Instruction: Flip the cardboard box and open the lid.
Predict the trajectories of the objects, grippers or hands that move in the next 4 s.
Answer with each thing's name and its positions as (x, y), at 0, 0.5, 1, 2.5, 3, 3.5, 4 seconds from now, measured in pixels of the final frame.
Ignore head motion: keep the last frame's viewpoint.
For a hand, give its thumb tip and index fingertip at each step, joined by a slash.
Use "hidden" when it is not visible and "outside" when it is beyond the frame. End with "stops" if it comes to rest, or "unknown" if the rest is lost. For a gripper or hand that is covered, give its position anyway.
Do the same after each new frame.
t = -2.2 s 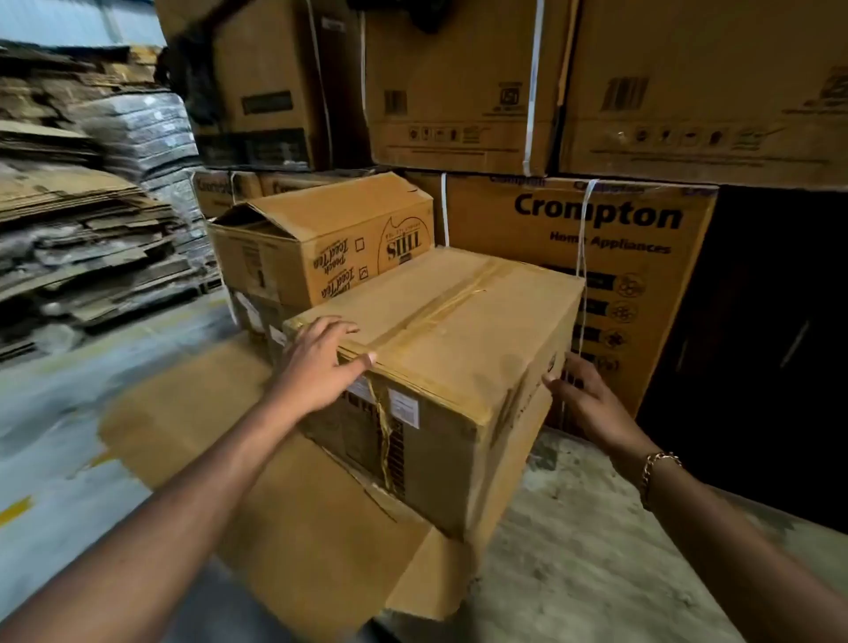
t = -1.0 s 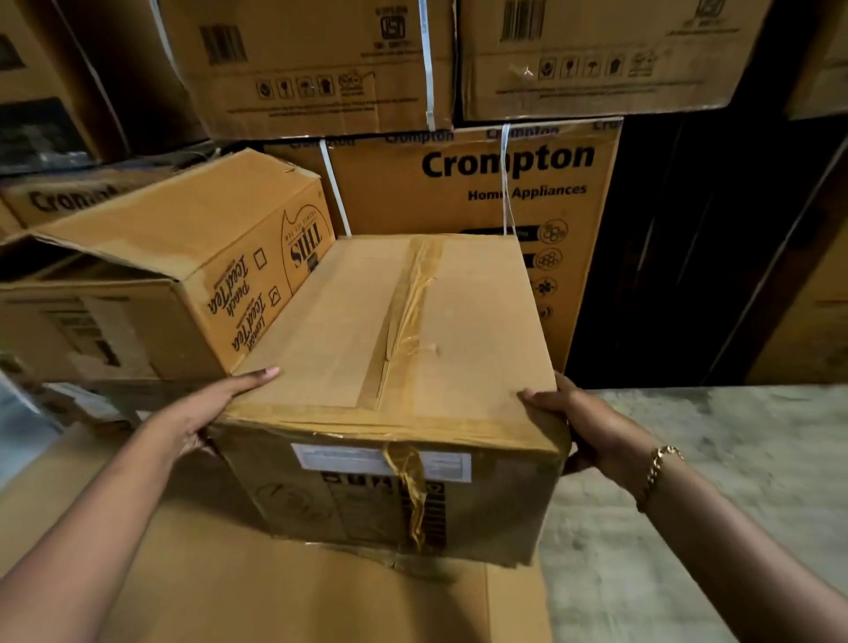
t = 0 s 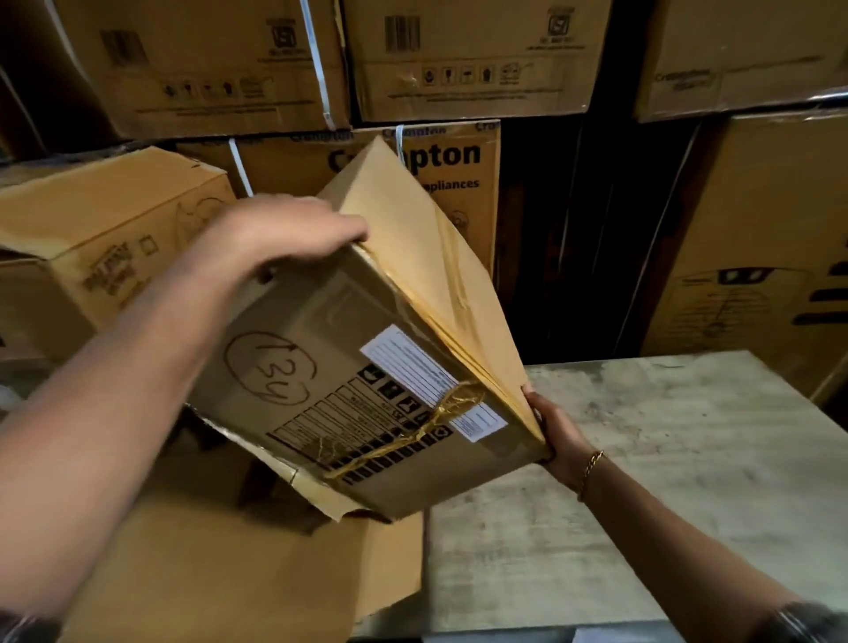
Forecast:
large brown Portronics cardboard box: (378, 338) (510, 362) (545, 357) (724, 395) (745, 393) (740, 404) (738, 417)
left hand: (376, 220)/(349, 240) (672, 341)/(609, 341) (477, 335)/(436, 327) outside/(776, 364) (637, 397)/(571, 370) (624, 399)/(563, 375) (648, 413)/(583, 392)
right hand: (523, 389)/(505, 408) (609, 417)/(590, 453) (649, 348)/(634, 369) outside (809, 435)/(782, 366) outside outside

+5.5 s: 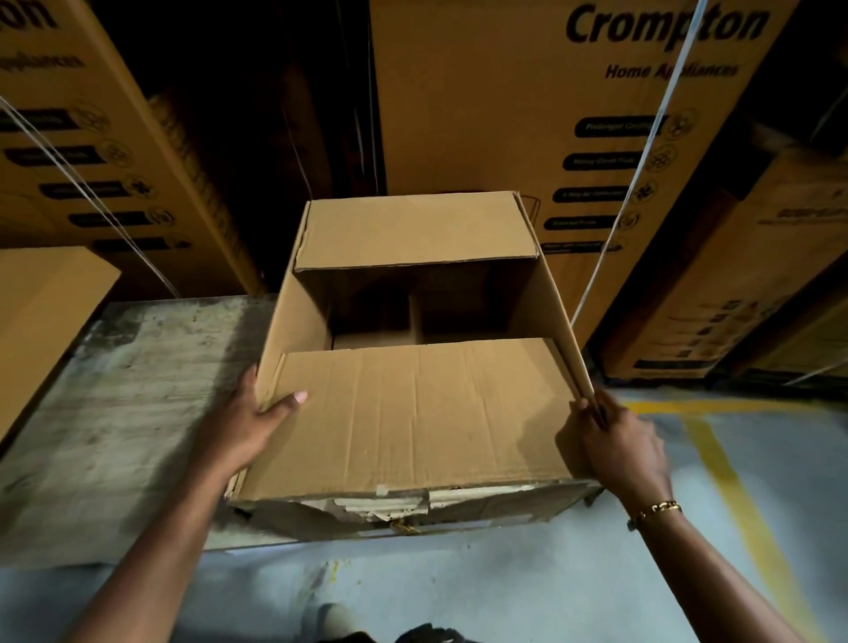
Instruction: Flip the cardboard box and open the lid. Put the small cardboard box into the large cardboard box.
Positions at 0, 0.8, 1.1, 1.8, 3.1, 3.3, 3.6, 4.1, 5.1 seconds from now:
large brown Portronics cardboard box: (417, 365) (451, 367) (464, 349) (443, 350) (421, 348) (422, 351) (424, 363) (394, 303) (394, 303)
left hand: (304, 392)/(259, 363) (294, 320)/(272, 280) (301, 319)/(272, 282) (325, 303)/(303, 281) (356, 530)/(314, 485) (353, 538)/(314, 468) (295, 535)/(265, 441) outside outside
right hand: (584, 401)/(584, 396) (419, 234)/(445, 192) (429, 188)/(445, 145) (442, 311)/(464, 334) (506, 510)/(514, 471) (507, 524)/(514, 468) (436, 509)/(451, 437) outside outside

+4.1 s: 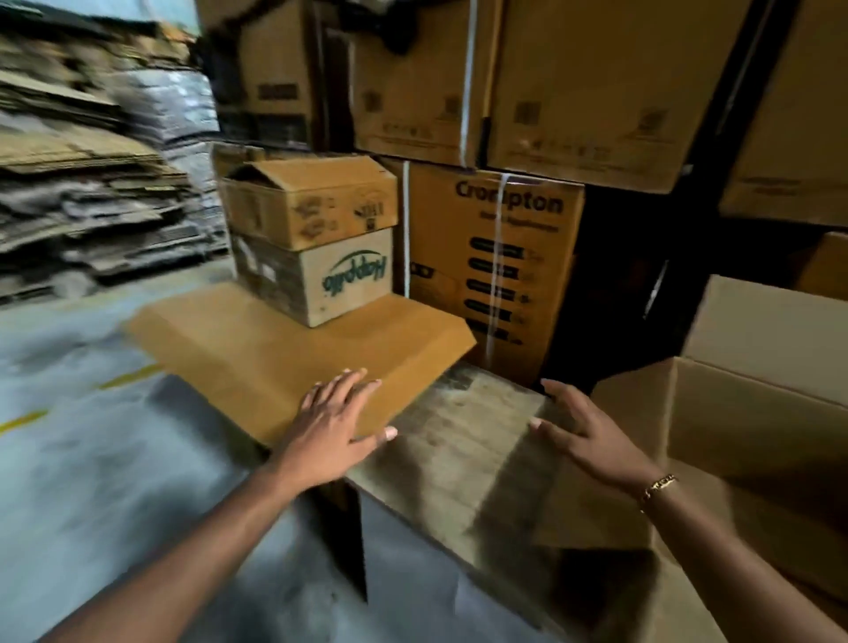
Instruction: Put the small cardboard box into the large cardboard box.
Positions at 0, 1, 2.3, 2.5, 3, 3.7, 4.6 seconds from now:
small orange-brown iced tea box: (311, 202) (311, 202) (284, 197) (288, 198) (345, 214) (561, 316) outside
left hand: (392, 428)/(377, 378) (187, 237)/(190, 237) (251, 171)/(258, 186) (247, 172)/(256, 187) (274, 212)/(296, 228) (427, 293)/(455, 300) (770, 403)/(750, 415)
right hand: (536, 423)/(540, 382) (307, 234)/(330, 237) (283, 179)/(308, 206) (291, 187)/(309, 205) (316, 218)/(357, 234) (519, 355)/(576, 370) outside

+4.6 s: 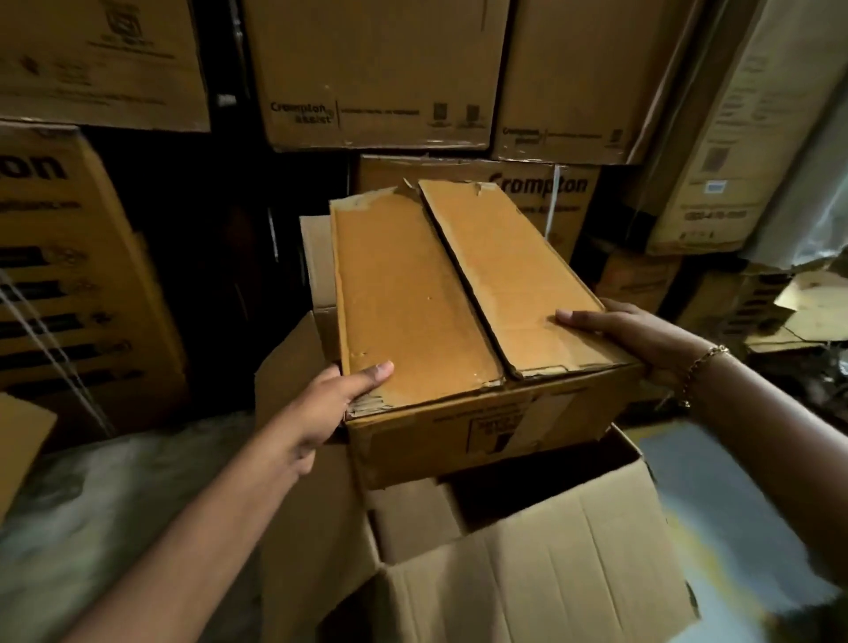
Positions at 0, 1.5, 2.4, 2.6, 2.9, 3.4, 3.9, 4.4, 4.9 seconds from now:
small orange-brown iced tea box: (470, 325) (469, 419) (476, 416) (475, 424) (463, 429) (496, 413) (508, 413) (504, 413) (512, 414)
left hand: (395, 367)/(386, 374) (484, 463)/(432, 422) (354, 432)/(328, 424) (351, 437)/(318, 428) (356, 440)/(323, 415) (469, 509)/(434, 481) (488, 505)/(456, 508) (464, 501)/(431, 465) (466, 493)/(441, 462)
right hand: (565, 316)/(572, 317) (483, 448)/(476, 410) (568, 389)/(565, 363) (572, 395)/(566, 351) (513, 429)/(502, 406) (555, 417)/(557, 437) (587, 446)/(582, 408) stops

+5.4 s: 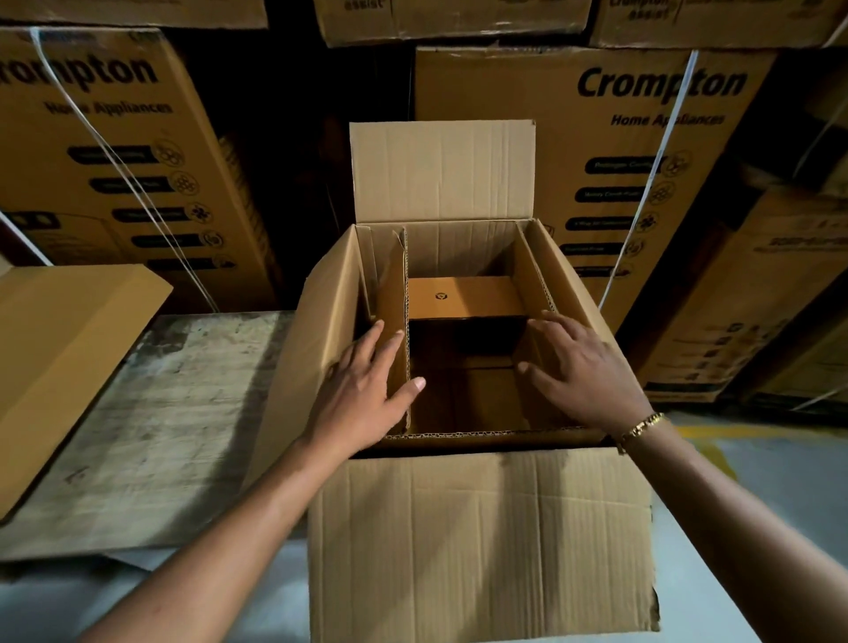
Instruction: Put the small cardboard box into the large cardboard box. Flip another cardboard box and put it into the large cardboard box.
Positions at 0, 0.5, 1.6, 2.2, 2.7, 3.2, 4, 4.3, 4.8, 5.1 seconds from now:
small orange-brown iced tea box: (477, 351) (482, 367) (490, 390) (483, 384) (488, 368) (485, 367) (468, 341) (460, 310) stops
left hand: (420, 377)/(398, 326) (434, 312)/(403, 273) (402, 279)/(391, 249) (381, 277)/(370, 248) (391, 277)/(380, 248) (388, 276)/(375, 251) (409, 303)/(380, 256) (401, 328)/(369, 279) (182, 364)/(130, 292) outside
right hand: (521, 364)/(530, 319) (472, 335)/(477, 303) (477, 306)/(475, 295) (476, 242)/(482, 238) (469, 230)/(473, 213) (479, 241)/(483, 208) (536, 314)/(551, 265) (546, 328)/(567, 270) (344, 317)/(368, 232) outside

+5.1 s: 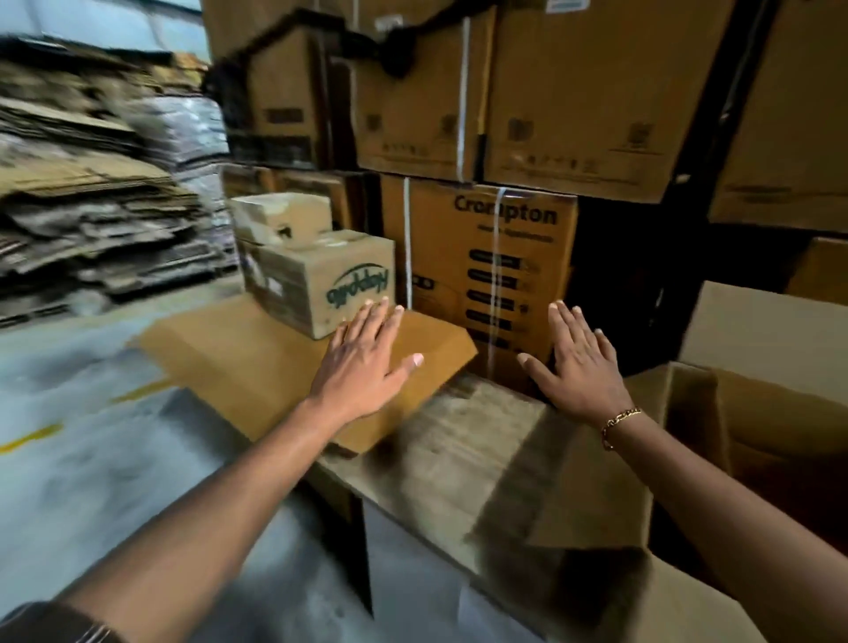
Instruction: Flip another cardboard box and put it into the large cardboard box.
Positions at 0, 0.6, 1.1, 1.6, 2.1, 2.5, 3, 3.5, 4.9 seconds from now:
pale Happilo cardboard box: (318, 281) (318, 281) (318, 281) (309, 267) (319, 272) (319, 270) (340, 304) (408, 348) (474, 426)
left hand: (418, 352)/(398, 303) (208, 306)/(183, 275) (216, 255)/(200, 242) (263, 246)/(258, 245) (284, 239)/(285, 252) (283, 235)/(288, 251) (294, 259)/(297, 275) (374, 328)/(401, 306) (411, 363)/(424, 388)
right hand: (525, 352)/(554, 304) (312, 303)/(332, 272) (298, 266)/(320, 253) (313, 258)/(339, 260) (322, 261)/(332, 269) (323, 254)/(338, 266) (347, 290)/(361, 304) (426, 410)/(416, 417) (505, 420)/(521, 442)

